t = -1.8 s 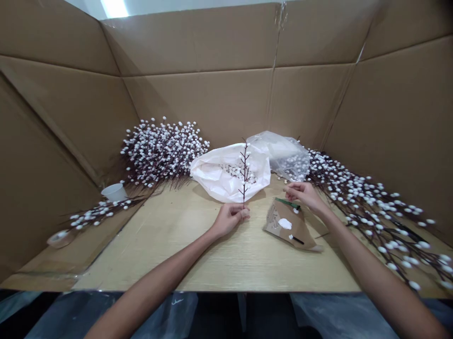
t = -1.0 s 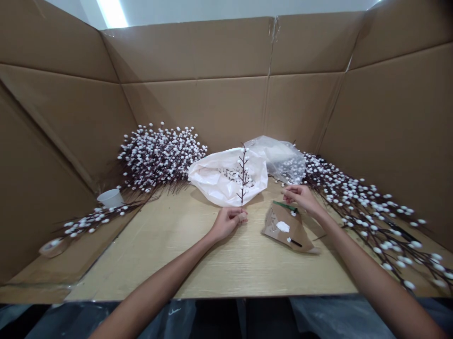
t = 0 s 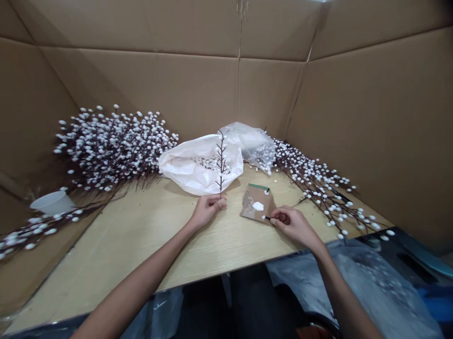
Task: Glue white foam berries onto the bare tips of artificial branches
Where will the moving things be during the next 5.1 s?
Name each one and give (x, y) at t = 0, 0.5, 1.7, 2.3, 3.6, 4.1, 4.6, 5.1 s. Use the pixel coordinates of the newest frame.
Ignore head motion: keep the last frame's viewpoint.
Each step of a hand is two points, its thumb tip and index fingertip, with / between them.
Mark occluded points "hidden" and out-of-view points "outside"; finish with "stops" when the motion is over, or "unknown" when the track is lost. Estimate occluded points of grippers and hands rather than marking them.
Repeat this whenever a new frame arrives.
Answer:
short black glue applicator stick: (270, 218) (273, 210) (225, 179) (228, 176) (226, 181) (226, 180) (227, 179) (243, 163)
right hand: (272, 218)/(272, 221) (275, 210)/(275, 212) (232, 181)/(228, 182) (235, 179)/(230, 179) (234, 184)/(227, 184) (234, 184)/(227, 184) (235, 182)/(229, 181) (247, 167)/(244, 164)

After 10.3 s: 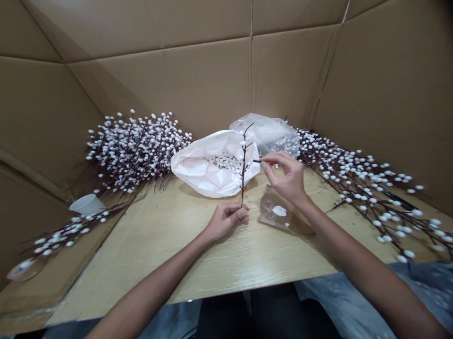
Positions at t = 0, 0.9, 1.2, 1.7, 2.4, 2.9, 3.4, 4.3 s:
brown artificial branch with white berries: (244, 164) (253, 163) (253, 164) (253, 164) (253, 164) (258, 168) stops
short black glue applicator stick: (258, 161) (273, 148) (273, 148) (273, 147) (274, 147) (301, 131) (296, 133) (293, 135)
right hand: (265, 164)/(260, 163) (277, 153)/(273, 149) (277, 153)/(273, 149) (279, 152)/(274, 149) (281, 150)/(276, 148) (305, 137)/(302, 132) (300, 139)/(296, 134) (299, 140)/(293, 136)

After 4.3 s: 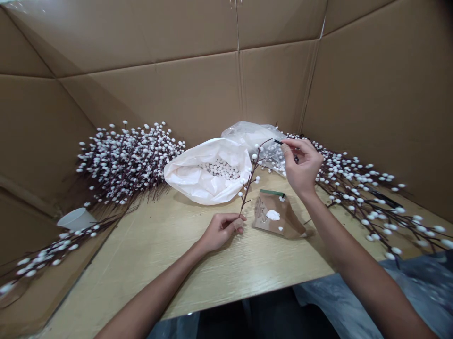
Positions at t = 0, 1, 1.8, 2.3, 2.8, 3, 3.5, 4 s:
brown artificial branch with white berries: (251, 175) (245, 174) (242, 173) (243, 173) (240, 174) (238, 174) (225, 171) (201, 77)
short black glue applicator stick: (280, 142) (272, 148) (289, 228) (288, 232) stops
left hand: (244, 221)/(246, 224) (243, 218)/(245, 222) (244, 219)/(244, 220) (243, 221)/(245, 222) (244, 223)/(247, 223) (243, 225)/(247, 225) (237, 221)/(242, 227) (234, 216)/(227, 218)
right hand: (286, 147)/(281, 143) (277, 151)/(272, 150) (295, 231)/(291, 231) (294, 234)/(290, 234) (292, 227)/(287, 223) (256, 220)/(254, 211) (226, 202)/(230, 206) (209, 131)/(215, 136)

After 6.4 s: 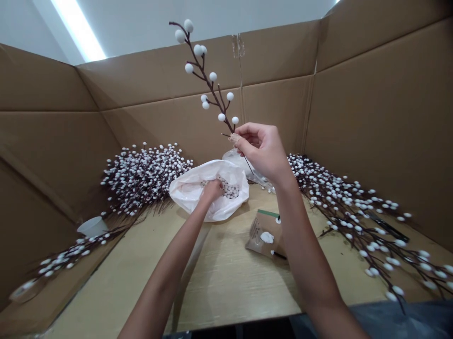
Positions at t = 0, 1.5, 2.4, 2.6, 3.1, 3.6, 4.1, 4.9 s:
brown artificial branch with white berries: (214, 95) (172, 86) (167, 89) (155, 90) (146, 97) (144, 104) (149, 105) (153, 108)
left hand: (220, 193)/(223, 189) (180, 155)/(182, 142) (177, 152)/(179, 145) (180, 152)/(181, 144) (182, 152)/(183, 147) (185, 153)/(184, 150) (187, 154)/(186, 151) (191, 154)/(189, 152)
right hand: (230, 136)/(233, 143) (196, 150)/(201, 154) (196, 149)/(201, 153) (192, 153)/(198, 157) (191, 155)/(196, 159) (193, 157)/(196, 160) (195, 156)/(197, 160) (199, 157)/(198, 159)

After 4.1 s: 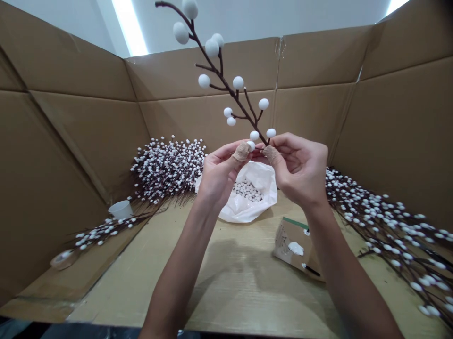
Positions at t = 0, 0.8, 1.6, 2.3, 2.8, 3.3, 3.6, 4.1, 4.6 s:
brown artificial branch with white berries: (231, 91) (231, 95) (234, 92) (200, 129) (204, 131) (181, 128) (180, 126) (183, 127) (196, 127)
white foam berry: (251, 145) (255, 146) (256, 147) (226, 165) (220, 167) (198, 165) (194, 167) (191, 172) (198, 177)
left hand: (250, 146)/(249, 143) (257, 146)/(254, 144) (256, 151)/(256, 145) (213, 135)/(215, 137) (217, 137)/(217, 139) (199, 131)/(198, 134) (196, 131)/(198, 132) (199, 136)/(199, 139) (210, 142)/(211, 143)
right hand: (262, 148)/(261, 153) (263, 150)/(262, 152) (261, 148)/(262, 152) (234, 167)/(235, 170) (228, 174)/(230, 177) unknown

